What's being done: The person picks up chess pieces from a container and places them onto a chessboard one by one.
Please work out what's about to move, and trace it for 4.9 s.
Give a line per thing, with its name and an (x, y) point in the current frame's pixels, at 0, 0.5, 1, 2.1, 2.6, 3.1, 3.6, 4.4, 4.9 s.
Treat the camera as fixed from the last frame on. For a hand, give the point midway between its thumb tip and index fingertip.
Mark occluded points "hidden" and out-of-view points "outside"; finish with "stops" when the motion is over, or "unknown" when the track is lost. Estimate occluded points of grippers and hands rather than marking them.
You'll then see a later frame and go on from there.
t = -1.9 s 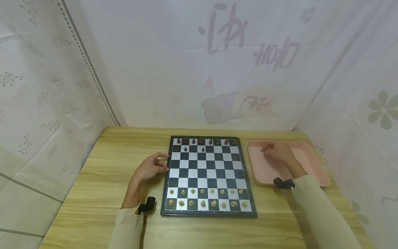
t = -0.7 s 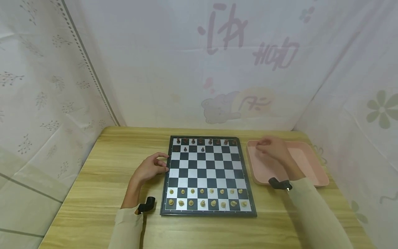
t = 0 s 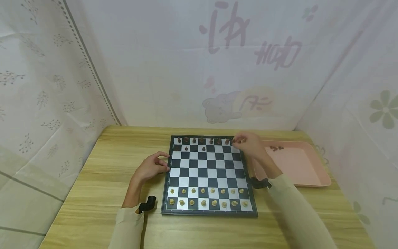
dark brown chess pawn: (233, 142) (216, 145) (213, 147) stops
dark brown chess pawn: (275, 149) (275, 149) (275, 149) (275, 149) (275, 149) (275, 149) (274, 150) (272, 148) (263, 144)
right hand: (241, 143) (224, 146) (220, 149) (258, 145) (281, 148) (284, 150) (282, 151) (282, 148) (270, 145)

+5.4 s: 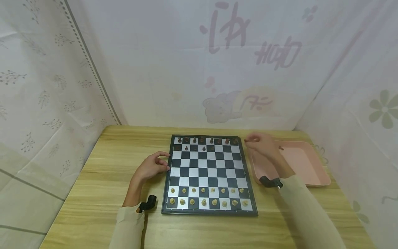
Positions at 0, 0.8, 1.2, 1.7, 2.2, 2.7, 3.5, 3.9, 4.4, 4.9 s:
dark brown chess pawn: (246, 141) (222, 146) (219, 148) stops
right hand: (253, 142) (229, 147) (227, 149) (228, 148) (248, 143) (279, 144) (290, 149) stops

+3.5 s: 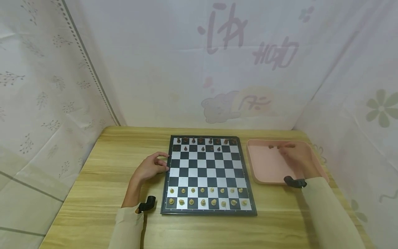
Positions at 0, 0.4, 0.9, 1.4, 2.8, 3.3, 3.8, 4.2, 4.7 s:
dark brown chess pawn: (279, 147) (278, 147) (280, 147) (278, 149) (249, 142) (234, 144) (227, 147) stops
right hand: (289, 148) (289, 149) (289, 151) (287, 150) (257, 142) (242, 145) (235, 148) (236, 148) (249, 143)

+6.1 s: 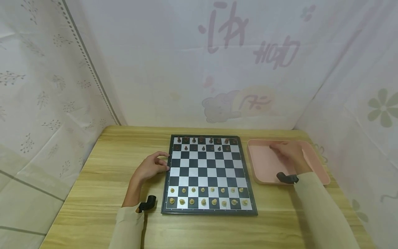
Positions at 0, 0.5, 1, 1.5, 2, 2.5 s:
dark brown chess pawn: (271, 147) (271, 148) (270, 149) (267, 148) (260, 145) (249, 143)
right hand: (282, 147) (281, 151) (281, 149) (277, 147) (268, 144) (256, 142)

